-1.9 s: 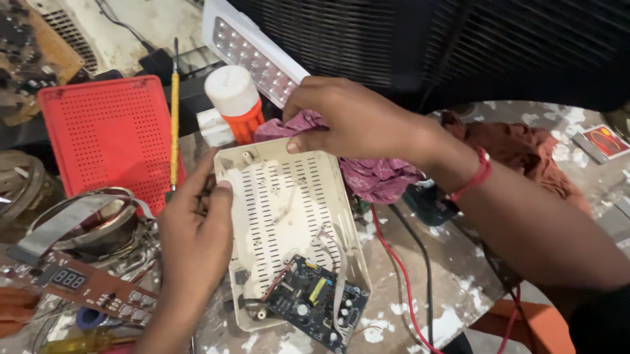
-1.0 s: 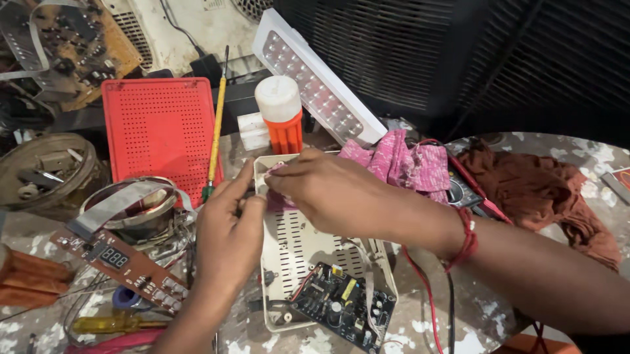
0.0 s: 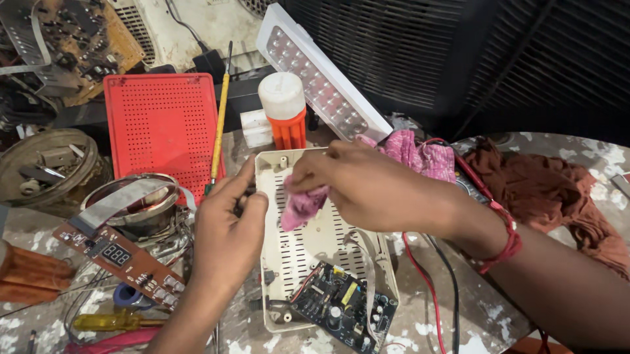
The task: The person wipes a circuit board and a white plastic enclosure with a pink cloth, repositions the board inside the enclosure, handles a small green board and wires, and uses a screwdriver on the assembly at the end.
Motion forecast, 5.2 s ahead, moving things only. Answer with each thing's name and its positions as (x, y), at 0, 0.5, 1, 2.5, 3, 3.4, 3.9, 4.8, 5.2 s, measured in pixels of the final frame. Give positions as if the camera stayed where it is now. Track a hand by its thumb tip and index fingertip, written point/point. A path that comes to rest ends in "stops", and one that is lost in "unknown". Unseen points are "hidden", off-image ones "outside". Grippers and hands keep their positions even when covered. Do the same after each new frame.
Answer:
white slotted plastic enclosure: (321, 239) (322, 239) (322, 239) (332, 246) (342, 251) (340, 256) (338, 258) (334, 255) (334, 255)
pink patterned cloth: (396, 157) (396, 160) (404, 161) (407, 168) (408, 172) (357, 190) (395, 175) (386, 193) (415, 170)
dark circuit board with ribbon cable: (344, 305) (348, 306) (345, 304) (355, 310) (362, 324) (356, 331) (354, 330) (350, 327) (350, 326)
left hand: (259, 196)/(253, 158) (261, 197)/(254, 157) (263, 196)/(255, 156) (276, 200)/(264, 155) (287, 210)/(284, 168) (284, 210)/(277, 167) (285, 208)/(277, 166) (279, 206)/(274, 166) (278, 205)/(273, 166)
right hand: (346, 188)/(306, 174) (338, 195)/(289, 162) (300, 191)/(290, 171) (292, 176)/(282, 142) (298, 169)/(294, 163) (331, 158)/(331, 152) (336, 175)/(334, 168) (352, 183)/(334, 167) (333, 213)/(323, 188)

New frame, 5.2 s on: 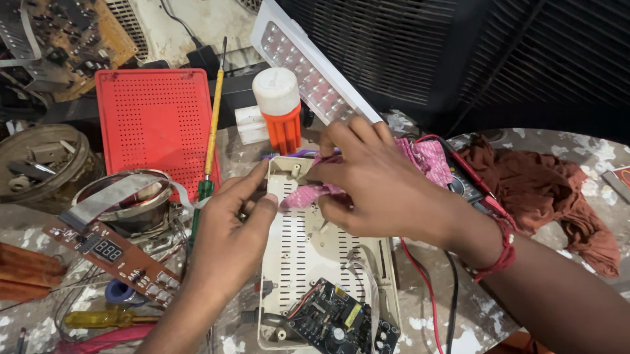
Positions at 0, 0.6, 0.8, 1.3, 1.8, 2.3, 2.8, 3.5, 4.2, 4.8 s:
white slotted plastic enclosure: (327, 250) (325, 248) (324, 248) (306, 243) (304, 242) (304, 243) (305, 243) (303, 243) (304, 244) (289, 218)
pink patterned cloth: (408, 164) (401, 165) (400, 166) (398, 163) (394, 163) (401, 162) (399, 160) (405, 173) (413, 165) (376, 181)
dark circuit board with ribbon cable: (343, 322) (340, 319) (339, 319) (324, 310) (321, 310) (319, 311) (320, 308) (320, 311) (320, 310) (317, 288)
left hand: (271, 200)/(266, 160) (268, 198)/(263, 158) (267, 199)/(264, 160) (247, 192)/(243, 154) (244, 191)/(242, 154) (245, 192)/(242, 156) (246, 191)/(245, 156) (250, 191)/(247, 159) (248, 192)/(244, 158) (213, 171)/(209, 133)
right hand: (327, 208)/(316, 182) (323, 182)/(288, 182) (325, 186)/(299, 179) (343, 196)/(306, 189) (339, 210)/(285, 201) (348, 205)/(299, 200) (350, 203)/(298, 191) (320, 192)/(304, 179) (315, 172)/(318, 156) (343, 124)/(351, 113)

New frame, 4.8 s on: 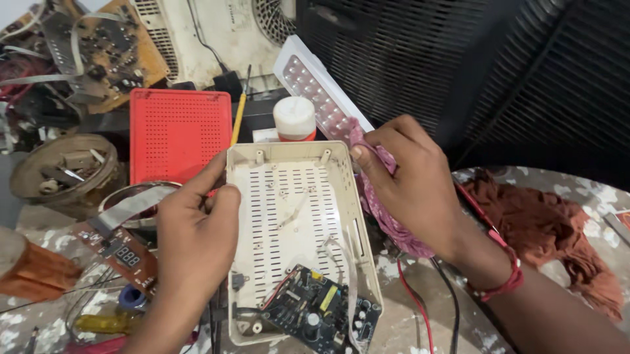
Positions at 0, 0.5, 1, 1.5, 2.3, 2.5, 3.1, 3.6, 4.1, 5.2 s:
white slotted plastic enclosure: (298, 239) (298, 236) (300, 241) (297, 237) (288, 214) (282, 214) (273, 237) (272, 236) (275, 241) (275, 255)
pink patterned cloth: (384, 208) (418, 199) (411, 195) (399, 202) (412, 209) (416, 209) (421, 192) (419, 192) (425, 190) (405, 197)
dark circuit board with ribbon cable: (321, 310) (325, 302) (324, 306) (316, 304) (308, 285) (300, 288) (289, 310) (286, 308) (289, 313) (287, 326)
left hand: (230, 189)/(228, 153) (241, 192)/(230, 152) (241, 195)/(238, 162) (233, 189)/(226, 155) (252, 188)/(223, 123) (254, 183)/(229, 119) (257, 191)/(241, 146) (261, 193)/(249, 144) (265, 196)/(252, 148) (271, 202)/(264, 161)
right hand: (355, 153)/(363, 143) (332, 197)/(331, 171) (334, 209)/(318, 193) (398, 159)/(372, 154) (336, 195)/(345, 209) (329, 201)/(332, 210) (332, 200)/(325, 189) (340, 208)/(322, 192) (336, 192)/(328, 178) (338, 266)/(340, 262)

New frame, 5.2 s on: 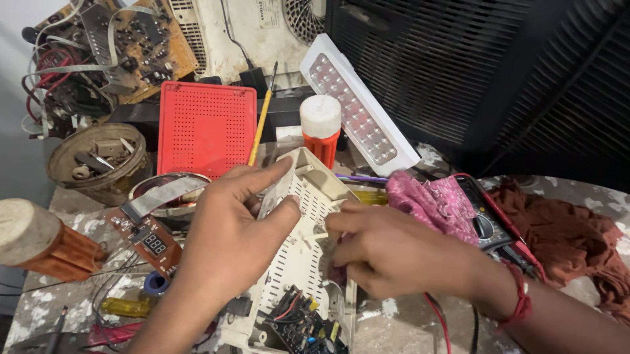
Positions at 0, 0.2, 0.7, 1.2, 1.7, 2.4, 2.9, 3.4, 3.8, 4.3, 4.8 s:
white slotted plastic enclosure: (296, 256) (294, 255) (296, 255) (297, 252) (297, 251) (299, 250) (295, 254) (311, 247) (304, 206) (320, 195) (339, 264)
pink patterned cloth: (429, 205) (434, 199) (430, 203) (448, 201) (434, 199) (447, 204) (452, 209) (457, 207) (411, 244) (439, 246) (437, 212)
dark circuit board with ribbon cable: (305, 326) (303, 326) (304, 326) (302, 323) (300, 322) (300, 319) (298, 322) (303, 321) (318, 283) (369, 258) (425, 263)
left hand: (295, 202)/(289, 161) (291, 206)/(285, 163) (294, 205)/(283, 155) (284, 209)/(279, 157) (281, 205)/(278, 157) (287, 200)/(279, 156) (279, 201)/(271, 160) (290, 200)/(286, 152) (263, 169)/(248, 125) (264, 162)/(225, 121) (281, 186)/(278, 164)
right hand: (357, 270)/(359, 266) (360, 243)/(339, 251) (378, 272)/(341, 267) (382, 229)/(346, 199) (381, 240)/(335, 223) (354, 208)/(360, 192) (357, 196)/(358, 179) (368, 182)/(366, 181) (358, 182)/(383, 200) (367, 184)/(391, 201) (361, 213)/(360, 198)

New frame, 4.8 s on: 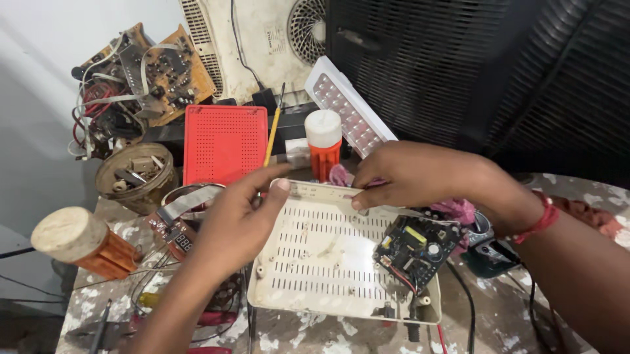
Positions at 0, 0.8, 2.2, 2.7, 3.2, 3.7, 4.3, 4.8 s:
white slotted plastic enclosure: (340, 254) (331, 226) (357, 260) (355, 259) (349, 266) (346, 266) (353, 263) (344, 268)
pink patterned cloth: (423, 205) (445, 217) (440, 213) (443, 213) (365, 199) (394, 201) (370, 204) (379, 205)
dark circuit board with ribbon cable: (416, 251) (388, 182) (360, 222) (366, 239) (344, 240) stops
left hand: (287, 187)/(285, 169) (252, 194)/(258, 189) (329, 221)/(325, 202) (334, 224)/(320, 234) (316, 212)/(319, 204) (292, 223)/(313, 205) (297, 233)/(314, 211) (285, 233)/(306, 212)
right hand: (357, 208)/(357, 196) (397, 165)/(393, 170) (398, 194)/(381, 183) (418, 193)/(414, 180) (384, 211)/(371, 204) (370, 225)/(337, 214) (389, 219)/(353, 208) (371, 227)/(339, 219)

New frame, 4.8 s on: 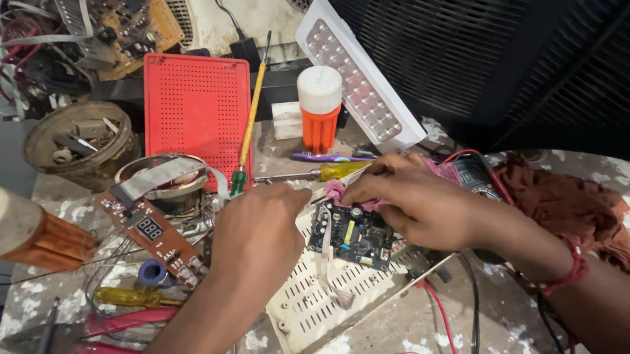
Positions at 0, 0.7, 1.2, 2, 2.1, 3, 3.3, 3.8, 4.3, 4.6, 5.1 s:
white slotted plastic enclosure: (350, 263) (354, 270) (350, 269) (362, 278) (364, 280) (361, 274) (357, 271) (357, 269) stops
pink patterned cloth: (394, 189) (378, 180) (365, 183) (386, 184) (389, 184) (388, 195) (419, 185) (392, 174) (379, 173) (392, 181) (389, 207)
left hand: (280, 221)/(305, 195) (281, 218)/(307, 196) (282, 219)/(306, 196) (296, 224)/(318, 201) (297, 227)/(319, 201) (289, 224)/(314, 198) (285, 229)/(309, 198) (286, 229)/(310, 196) (285, 229)/(308, 197) stops
right hand: (383, 214)/(346, 205) (381, 191)/(375, 186) (397, 207)/(358, 193) (414, 227)/(383, 198) (414, 230)/(386, 201) (419, 229)/(388, 217) (459, 186)/(437, 177) (403, 214)/(392, 198) (407, 206)/(385, 196) (388, 172)/(385, 138) (347, 190)/(338, 181)

